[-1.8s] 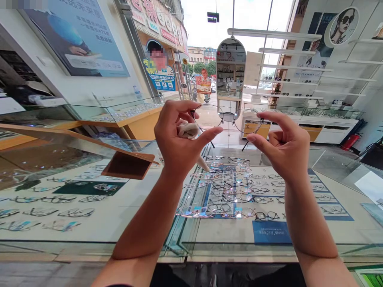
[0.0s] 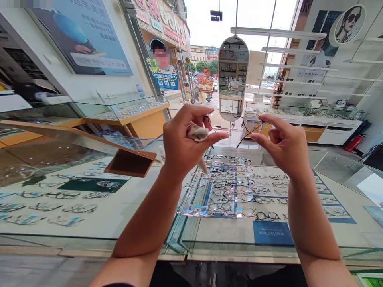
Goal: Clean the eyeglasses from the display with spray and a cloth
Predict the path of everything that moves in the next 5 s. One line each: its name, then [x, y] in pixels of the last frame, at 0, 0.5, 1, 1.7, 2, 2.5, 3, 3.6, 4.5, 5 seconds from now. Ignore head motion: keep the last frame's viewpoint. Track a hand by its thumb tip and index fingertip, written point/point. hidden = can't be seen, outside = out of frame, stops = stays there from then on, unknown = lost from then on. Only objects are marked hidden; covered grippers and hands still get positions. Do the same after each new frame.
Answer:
black round-rimmed eyeglasses: [236, 123] [235, 123] [231, 124] [234, 125] [233, 125] [232, 126] [236, 124] [232, 123] [230, 125] [228, 124]
beige cleaning cloth: [198, 136] [198, 135] [190, 130] [194, 131] [194, 130] [193, 130] [203, 135] [193, 129] [189, 127] [189, 128]
left hand: [231, 137]/[215, 113] [231, 138]/[217, 112] [223, 137]/[211, 108] [223, 136]/[213, 112] [223, 135]/[213, 111] [218, 133]/[213, 114] [232, 133]/[217, 117] [223, 133]/[212, 113] [219, 133]/[209, 110] [217, 133]/[209, 111]
right hand: [250, 134]/[255, 120] [247, 135]/[254, 120] [243, 134]/[253, 118] [244, 134]/[254, 117] [243, 134]/[255, 117] [242, 135]/[254, 119] [251, 133]/[255, 119] [244, 133]/[254, 117] [240, 134]/[252, 117] [238, 134]/[250, 119]

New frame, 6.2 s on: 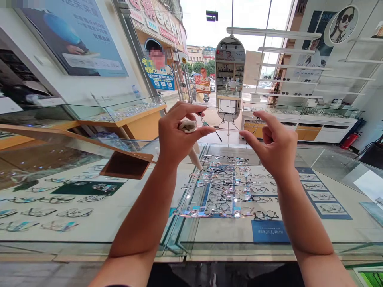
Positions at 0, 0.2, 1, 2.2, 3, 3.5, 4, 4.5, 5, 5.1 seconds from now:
black round-rimmed eyeglasses: [228, 124] [226, 123] [228, 123] [229, 117] [230, 115] stops
beige cleaning cloth: [189, 129] [188, 128] [188, 130] [195, 135] [198, 136] [197, 136] [197, 136] [198, 135] [196, 135] [195, 135]
left hand: [217, 130]/[207, 110] [214, 129]/[205, 109] [219, 132]/[206, 112] [223, 129]/[205, 102] [222, 127]/[203, 103] [223, 130]/[202, 104] [221, 131]/[199, 103] [223, 128]/[202, 101] stops
right hand: [240, 130]/[249, 114] [237, 132]/[247, 115] [243, 129]/[248, 113] [248, 124]/[252, 106] [262, 115]/[255, 110] [262, 114]/[257, 111] [265, 115]/[258, 113] stops

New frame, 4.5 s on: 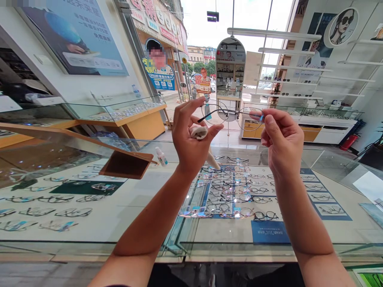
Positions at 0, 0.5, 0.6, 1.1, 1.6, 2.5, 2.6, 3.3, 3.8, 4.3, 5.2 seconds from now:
black round-rimmed eyeglasses: [232, 115] [233, 115] [234, 116] [235, 120] [235, 120] [236, 119] [236, 119] [247, 122] [245, 116] [253, 112] hidden
beige cleaning cloth: [199, 135] [197, 135] [196, 135] [193, 139] [197, 137] [209, 155] [209, 155] [209, 174] [211, 175] [202, 175] [173, 173]
left hand: [224, 129]/[203, 101] [225, 129]/[204, 102] [226, 131]/[204, 102] [228, 131]/[206, 104] [227, 128]/[207, 108] [221, 126]/[208, 108] [221, 127]/[209, 107] [234, 126]/[237, 140] [233, 125]/[231, 143] [234, 134]/[234, 142] [186, 157]/[186, 158]
right hand: [266, 115]/[260, 113] [266, 115]/[260, 114] [266, 115]/[261, 114] [266, 114]/[261, 116] [265, 112]/[261, 116] [266, 114]/[262, 119] [266, 114]/[260, 120] [239, 139]/[238, 122] [237, 138]/[237, 122] [253, 125]/[248, 131] [201, 183]/[204, 189]

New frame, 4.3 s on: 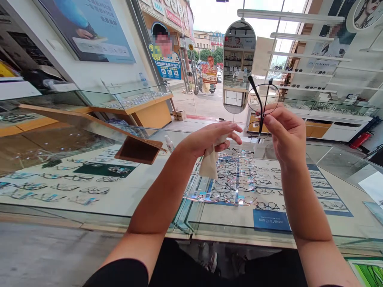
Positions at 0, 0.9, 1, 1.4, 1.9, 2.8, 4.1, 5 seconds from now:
thin metal-framed eyeglasses: hidden hidden hidden hidden [211, 162] [232, 151] [242, 154] [244, 154]
beige cleaning cloth: [209, 163] [180, 161] [180, 162] [180, 163] [195, 159] [217, 162] [224, 169] [220, 176]
left hand: [242, 125]/[241, 133] [193, 146]/[192, 147] [193, 147]/[192, 147] [194, 147]/[193, 148] [203, 165]/[200, 165] [234, 152]/[225, 154] [240, 167]/[238, 160] [236, 166]/[235, 164]
right hand: [262, 115]/[256, 121] [207, 172]/[209, 177] [207, 176]/[209, 182] [206, 182]/[209, 187] [211, 163]/[209, 163] [238, 161]/[237, 162] [244, 160]/[244, 161] [265, 150]/[255, 148]

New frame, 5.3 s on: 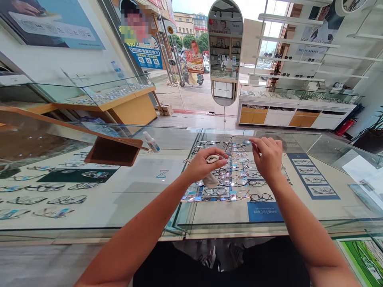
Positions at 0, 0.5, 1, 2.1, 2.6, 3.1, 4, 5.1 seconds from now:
thin metal-framed eyeglasses: [236, 147] [236, 148] [235, 148] [229, 150] [239, 147] [252, 136] [251, 137] [231, 153]
beige cleaning cloth: [211, 172] [215, 170] [215, 168] [216, 166] [214, 166] [197, 151] [207, 153] [207, 153]
small white spray bottle: [151, 142] [151, 142] [151, 142] [151, 142] [151, 142] [151, 142] [150, 139] [210, 153]
left hand: [228, 161]/[226, 158] [233, 165]/[228, 160] [233, 163]/[226, 159] [231, 161]/[228, 156] [231, 162]/[222, 152] [197, 137]/[191, 131] [169, 143]/[160, 136] [203, 136]/[212, 154]
right hand: [255, 141]/[247, 141] [229, 154]/[241, 141] [239, 153]/[241, 139] [227, 159]/[224, 155] [236, 153]/[234, 156] [246, 145]/[245, 148] [247, 144]/[244, 147] [231, 154]/[231, 160]

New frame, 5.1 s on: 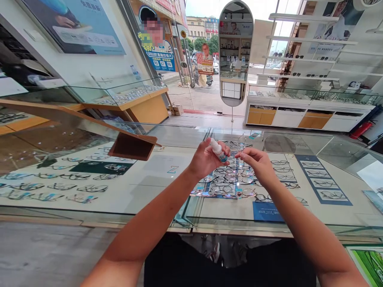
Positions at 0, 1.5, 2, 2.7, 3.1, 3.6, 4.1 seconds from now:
thin metal-framed eyeglasses: [238, 151] [255, 137] [256, 137] [256, 137] [257, 137] [255, 140] [249, 157]
beige cleaning cloth: [216, 151] [216, 151] [216, 151] [218, 151] [217, 147] [209, 147] [229, 161]
small white spray bottle: [218, 151] [192, 134] [178, 138] [179, 141] stops
left hand: [213, 134]/[220, 152] [198, 137]/[194, 133] [185, 142]/[182, 137] [215, 145]/[220, 140] [223, 151]/[221, 156] [210, 138]/[208, 137] [229, 151]/[228, 147]
right hand: [239, 153]/[238, 158] [251, 143]/[249, 145] [252, 141]/[251, 143] [251, 141]/[251, 144] [252, 141]/[251, 144] [252, 142]/[250, 145] [252, 146]/[247, 149]

